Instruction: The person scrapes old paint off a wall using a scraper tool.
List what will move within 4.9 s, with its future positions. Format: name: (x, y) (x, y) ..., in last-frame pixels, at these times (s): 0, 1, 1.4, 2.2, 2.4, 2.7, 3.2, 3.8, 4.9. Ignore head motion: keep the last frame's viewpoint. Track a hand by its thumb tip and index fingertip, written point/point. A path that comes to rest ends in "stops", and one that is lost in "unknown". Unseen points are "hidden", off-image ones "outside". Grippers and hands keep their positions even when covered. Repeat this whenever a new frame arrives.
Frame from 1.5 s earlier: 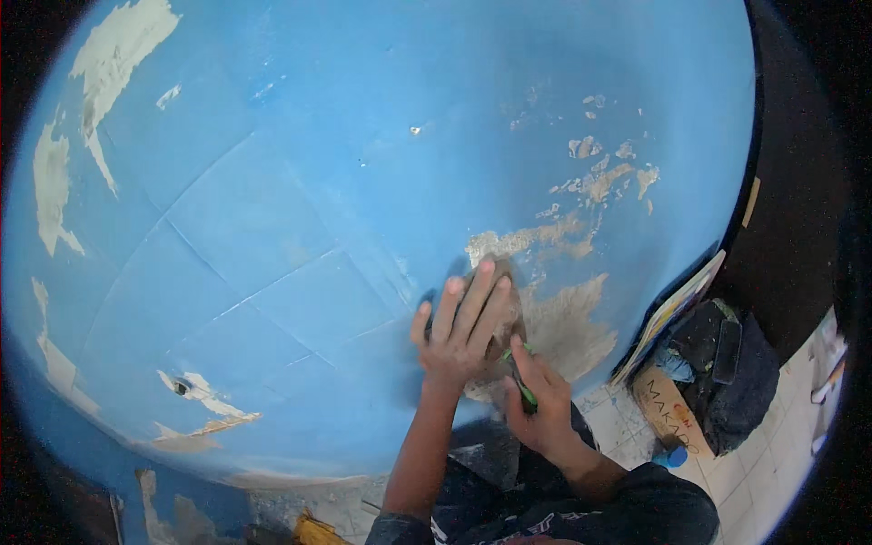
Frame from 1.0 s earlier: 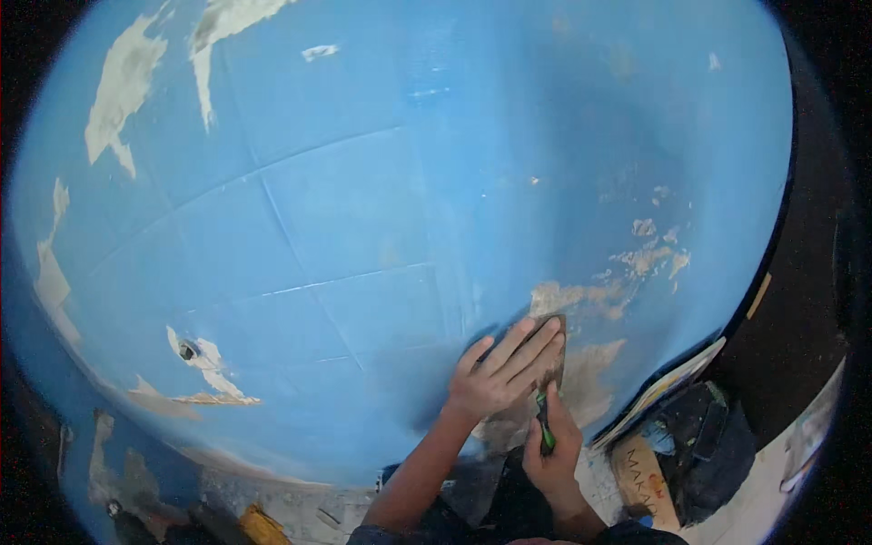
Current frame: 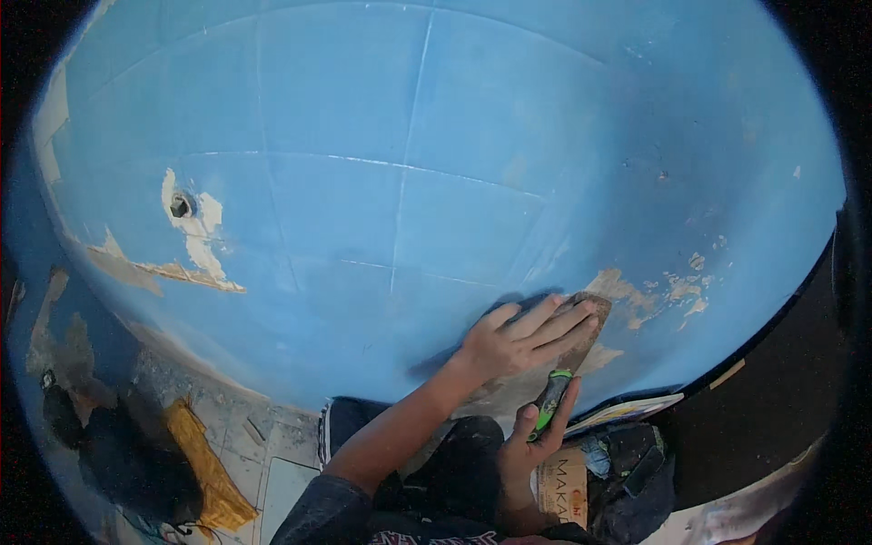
scraper with green and black handle: (567, 364) (577, 359) (579, 357) (579, 353) (580, 353) (580, 356) (594, 321) (563, 364) (464, 487)
left hand: (560, 332)/(590, 319) (565, 336)/(593, 322) (567, 337)/(597, 320) (570, 338)/(597, 316) (570, 334)/(598, 312) (569, 338)/(597, 315) (566, 334)/(590, 309) (558, 341)/(589, 320) (463, 472)/(468, 464)
right hand: (536, 406)/(582, 379) (553, 396)/(592, 368) (555, 396)/(591, 367) (556, 392)/(591, 360) (554, 390)/(591, 359) (548, 396)/(586, 365) (562, 370)/(603, 339) (543, 401)/(571, 366) (475, 530)/(474, 494)

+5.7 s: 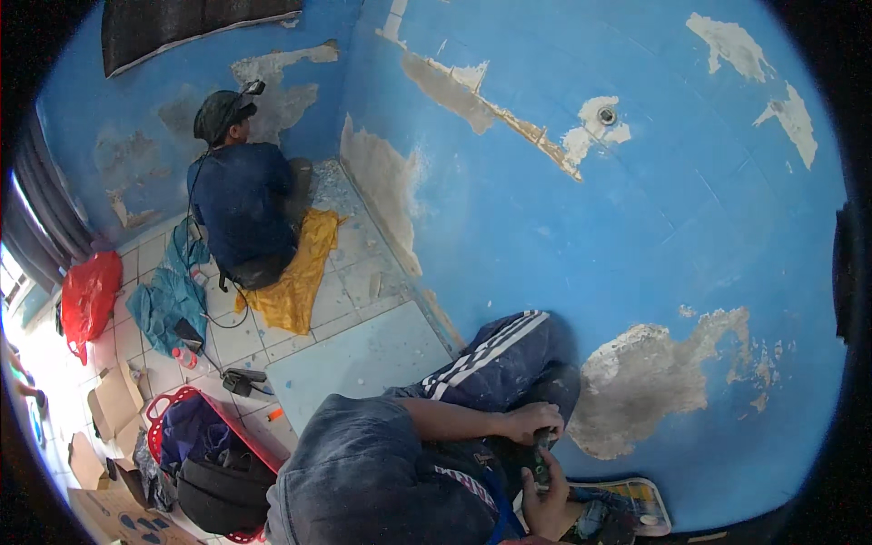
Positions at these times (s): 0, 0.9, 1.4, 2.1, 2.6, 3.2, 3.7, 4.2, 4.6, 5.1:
scraper with green and black handle: (541, 450) (527, 429) (525, 424) (530, 415) (541, 415) (634, 379) (666, 387) (645, 383) (640, 379) (633, 402)
left hand: (545, 441)/(549, 437) (536, 416)/(535, 414) (528, 418)/(532, 414) (520, 403)/(543, 382) (537, 386)/(538, 381) (540, 364)/(538, 393) (534, 343)/(540, 373) (537, 357)/(542, 367) (543, 357)/(538, 365) (543, 366)/(540, 370)
right hand: (523, 472)/(542, 452) (512, 450)/(522, 444) (512, 452)/(535, 430) (520, 436)/(530, 437) (541, 426)/(551, 425) (667, 408)/(639, 419) (699, 423)/(671, 427) (683, 426)/(668, 419) (674, 415)/(660, 399) (662, 425)/(647, 431)

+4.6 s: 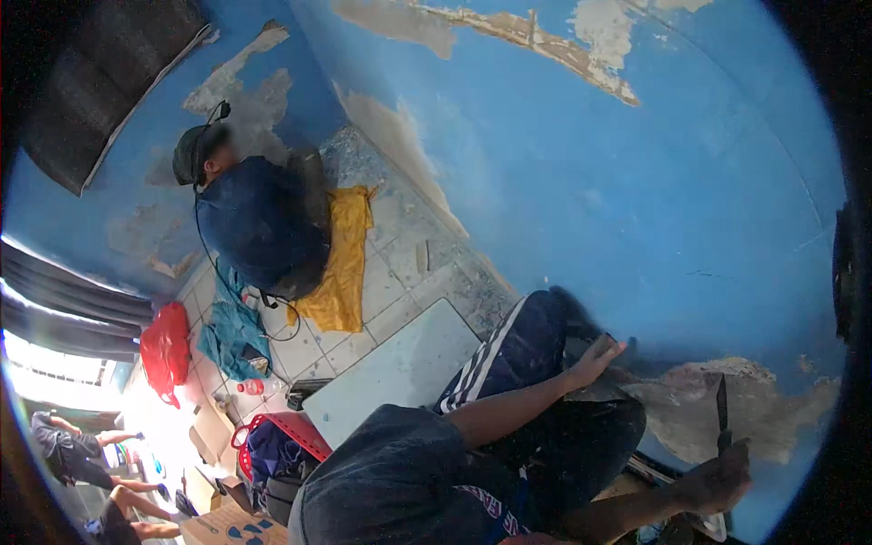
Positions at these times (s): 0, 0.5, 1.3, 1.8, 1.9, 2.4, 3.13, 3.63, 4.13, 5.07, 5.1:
scraper with green and black handle: (723, 426) (714, 435) (737, 475) (716, 417) (719, 430) (738, 437) (721, 497) (726, 427) (727, 423) (723, 434) (725, 443)
left hand: (619, 347)/(615, 353) (621, 354)/(619, 356) (620, 351)/(614, 345) (618, 360)/(611, 351) (622, 363)/(615, 354) (635, 375)/(627, 365) (606, 359)/(599, 342) (607, 360)/(601, 343) (602, 360)/(596, 343) (613, 365)/(594, 370) (614, 370)/(595, 374)
right hand: (741, 492)/(735, 467) (732, 481)/(717, 478) (738, 525)/(731, 499) (732, 516)/(741, 483) (741, 494)/(745, 465) (752, 472)/(755, 459) outside/(710, 544) (740, 498)/(717, 492) (741, 464)/(728, 457) (752, 458)/(744, 451) (752, 468)/(745, 460)

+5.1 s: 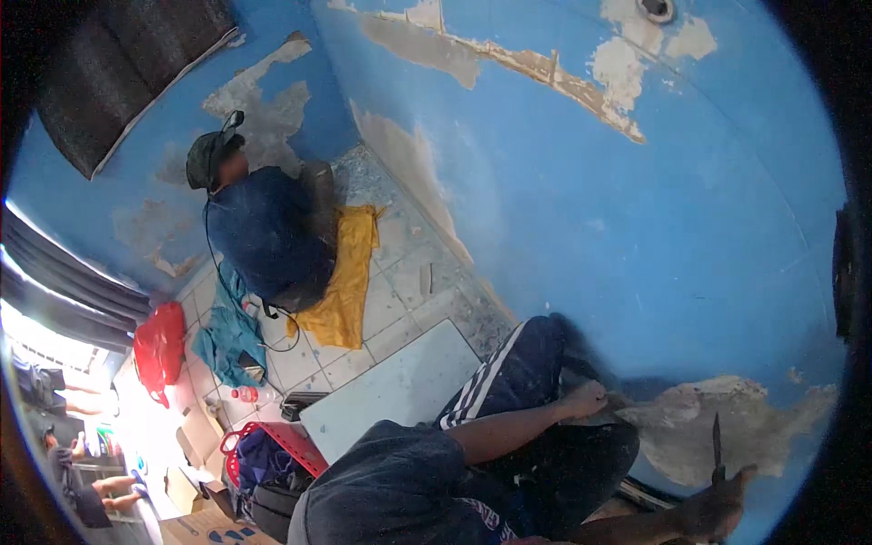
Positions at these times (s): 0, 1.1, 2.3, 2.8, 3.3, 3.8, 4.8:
scraper with green and black handle: (718, 462) (711, 466) (724, 486) (753, 486) (761, 467) (749, 491) (760, 478)
left hand: (608, 396)/(589, 400) (591, 413)/(583, 404) (598, 413)/(589, 405) (594, 416)/(586, 407) (591, 414)/(582, 405) stops
right hand: (746, 483)/(738, 477) (720, 508)/(719, 507) (740, 526)/(718, 521) unknown

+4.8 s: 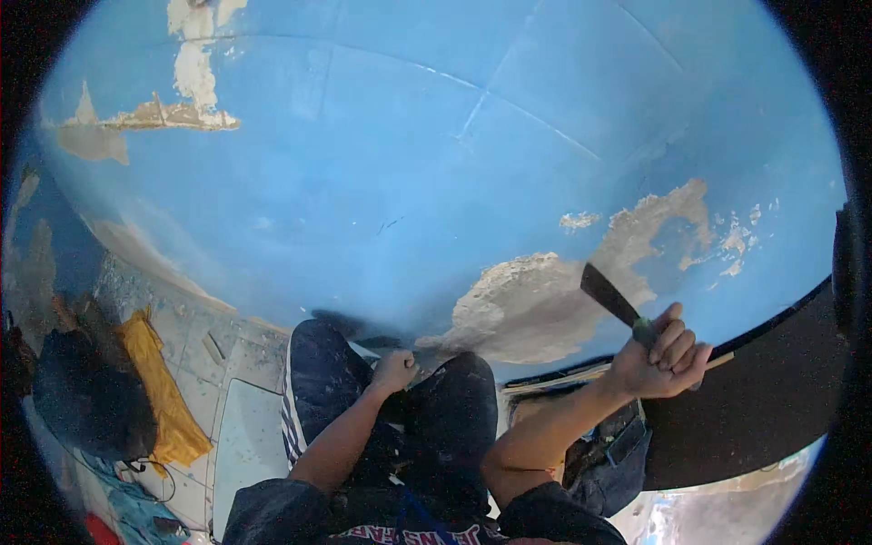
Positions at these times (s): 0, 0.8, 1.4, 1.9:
scraper with green and black handle: (634, 319) (648, 369) (635, 350) (629, 321)
right hand: (712, 362)/(679, 381) (704, 402)/(671, 413) (693, 371)/(658, 386) (700, 360)/(667, 381)

